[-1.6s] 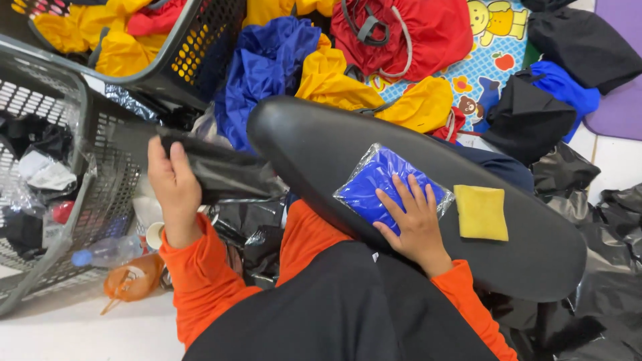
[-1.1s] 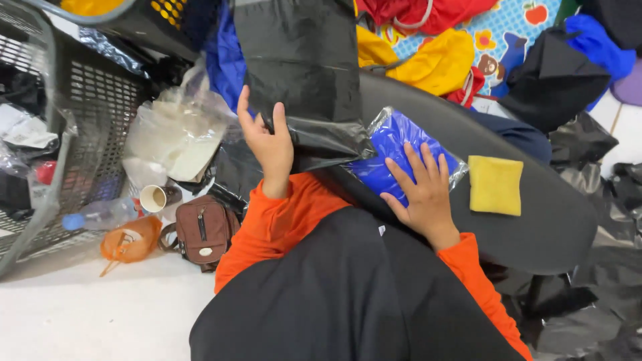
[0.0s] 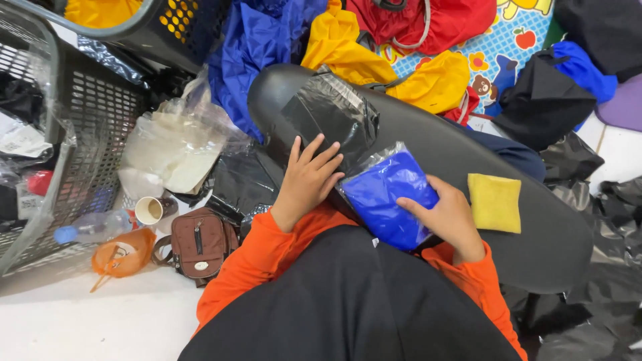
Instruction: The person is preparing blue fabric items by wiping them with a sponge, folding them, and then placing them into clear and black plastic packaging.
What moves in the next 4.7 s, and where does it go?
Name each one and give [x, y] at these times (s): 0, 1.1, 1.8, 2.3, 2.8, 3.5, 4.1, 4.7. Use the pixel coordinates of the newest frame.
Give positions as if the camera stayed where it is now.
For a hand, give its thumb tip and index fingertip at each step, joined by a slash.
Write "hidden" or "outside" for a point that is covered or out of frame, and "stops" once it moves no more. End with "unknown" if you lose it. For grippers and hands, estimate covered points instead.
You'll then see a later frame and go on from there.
black plastic mailer bag: [319, 122] [324, 145] [355, 134] [347, 130] [362, 117] [371, 119] [394, 105] [373, 110]
blue fabric in clear plastic wrap: [391, 198] [461, 199] [442, 208] [419, 208] [411, 208] [415, 212] [410, 201] [388, 189]
left hand: [345, 174]/[343, 155] [370, 143]/[357, 135] [409, 169]/[411, 165] [393, 170]/[402, 166] [390, 169]/[405, 155] [402, 175]/[429, 162] [404, 177]/[406, 162] [353, 154]/[327, 128]
right hand: [395, 205]/[417, 174] [488, 207]/[516, 183] [467, 210]/[484, 176] [442, 200]/[443, 169] [414, 215]/[428, 186] [428, 202]/[428, 169] [434, 193]/[450, 186] [422, 176]/[425, 160]

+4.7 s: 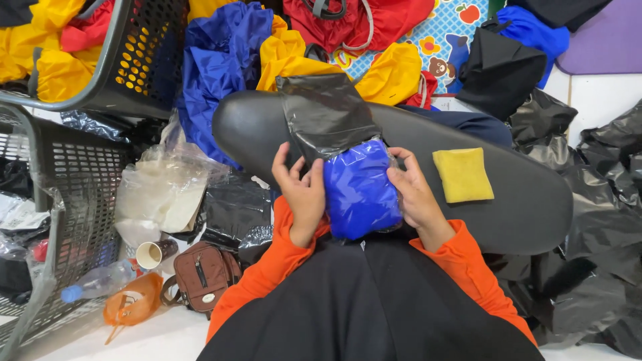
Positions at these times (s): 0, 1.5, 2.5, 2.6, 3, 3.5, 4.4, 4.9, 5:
black plastic mailer bag: [329, 118] [344, 137] [344, 132] [353, 130] [357, 123] [349, 108] [344, 131] [349, 114] [350, 116]
blue fabric in clear plastic wrap: [361, 189] [365, 215] [379, 204] [381, 201] [382, 196] [400, 184] [396, 210] stops
left hand: [321, 163]/[290, 145] [344, 193]/[341, 187] [362, 182]/[358, 183] [363, 178]/[359, 172] [349, 178]/[333, 159] [357, 182]/[349, 168] [362, 168]/[366, 168] [374, 166]/[375, 166] [375, 167]/[377, 166]
right hand: [390, 170]/[391, 154] [391, 192]/[387, 183] [396, 201]/[400, 169] [399, 202]/[400, 171] [404, 193]/[418, 168] [396, 195]/[405, 175] [397, 211]/[400, 196] [391, 214]/[386, 189] [393, 211]/[385, 187]

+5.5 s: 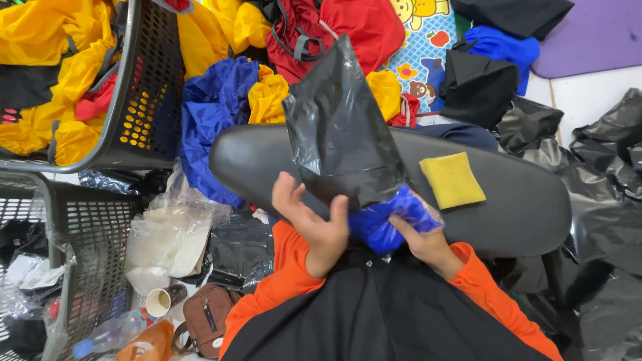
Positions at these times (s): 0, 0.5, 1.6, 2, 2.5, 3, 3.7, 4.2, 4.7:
black plastic mailer bag: [341, 130] [360, 140] [347, 163] [346, 104] [339, 152] [330, 151] [351, 134] stops
blue fabric in clear plastic wrap: [389, 217] [399, 203] [395, 206] [394, 207] [387, 201] [367, 204] [367, 179] [363, 181] [354, 181]
left hand: [343, 198]/[307, 180] [375, 188]/[360, 166] [419, 233]/[420, 226] [342, 180]/[316, 158] [367, 180]/[354, 172] [346, 175]/[343, 177] [359, 197]/[344, 177] [365, 199]/[349, 186] [346, 195]/[335, 189]
right hand: [393, 216]/[394, 200] [393, 196]/[394, 185] [407, 209]/[398, 202] [400, 208]/[400, 184] [378, 210]/[372, 196] [392, 232]/[394, 217] [380, 197]/[376, 177] [373, 204]/[372, 179] [375, 199]/[366, 181]

